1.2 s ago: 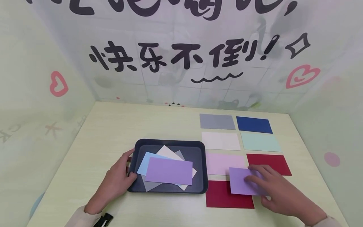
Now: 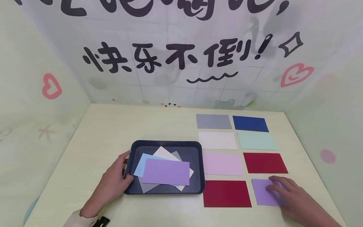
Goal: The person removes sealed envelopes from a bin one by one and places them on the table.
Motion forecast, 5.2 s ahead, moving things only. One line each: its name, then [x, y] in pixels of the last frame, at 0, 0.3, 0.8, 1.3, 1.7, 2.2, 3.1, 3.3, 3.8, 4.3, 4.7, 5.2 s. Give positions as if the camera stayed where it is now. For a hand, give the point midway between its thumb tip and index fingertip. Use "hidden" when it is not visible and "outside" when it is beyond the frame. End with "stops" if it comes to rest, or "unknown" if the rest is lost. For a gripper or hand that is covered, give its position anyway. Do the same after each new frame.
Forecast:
purple envelope: [166, 172] [166, 172] [166, 172] [166, 172] [166, 172] [166, 173] [167, 165] [167, 156] [174, 130] [179, 122] [178, 126] [176, 128]
left hand: [125, 162] [125, 162] [125, 162] [124, 162] [131, 155] [163, 174] [165, 167] [166, 159] [171, 134] [176, 125] [175, 128] [174, 129]
right hand: [266, 197] [266, 197] [248, 177] [199, 164] [193, 164] [194, 164] [194, 164] stops

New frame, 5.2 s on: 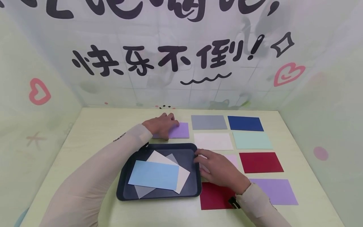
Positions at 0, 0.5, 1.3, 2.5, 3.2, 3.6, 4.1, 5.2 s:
light blue envelope: [154, 175] [154, 175] [159, 177] [156, 178] [156, 170] [150, 154] [141, 134] [129, 130]
left hand: [169, 132] [170, 132] [162, 173] [158, 179] [159, 170] [153, 154] [144, 135] [130, 131]

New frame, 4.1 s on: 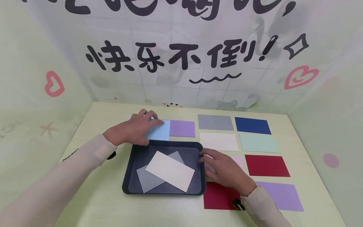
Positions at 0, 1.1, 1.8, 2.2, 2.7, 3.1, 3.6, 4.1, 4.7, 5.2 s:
light blue envelope: [150, 129] [138, 126] [135, 127] stops
cream envelope: [170, 171] [170, 171] [170, 171] [170, 171] [170, 171] [171, 172] [171, 172] [172, 169] [161, 151] [134, 143]
left hand: [151, 131] [138, 127] [141, 127] [156, 134] [172, 167] [171, 177] [171, 177] [174, 175] [161, 155] [134, 145]

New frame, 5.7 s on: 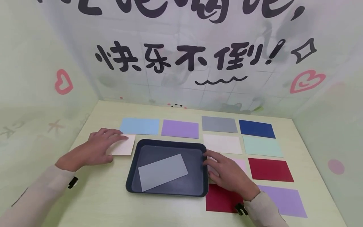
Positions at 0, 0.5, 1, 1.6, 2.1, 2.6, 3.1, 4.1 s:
gray envelope: [163, 172] [163, 172] [163, 172] [163, 172] [163, 172] [163, 171] [163, 166] [160, 158]
left hand: [115, 146] [114, 149] [114, 148] [137, 144] [163, 166] [165, 171] [164, 168] [159, 160]

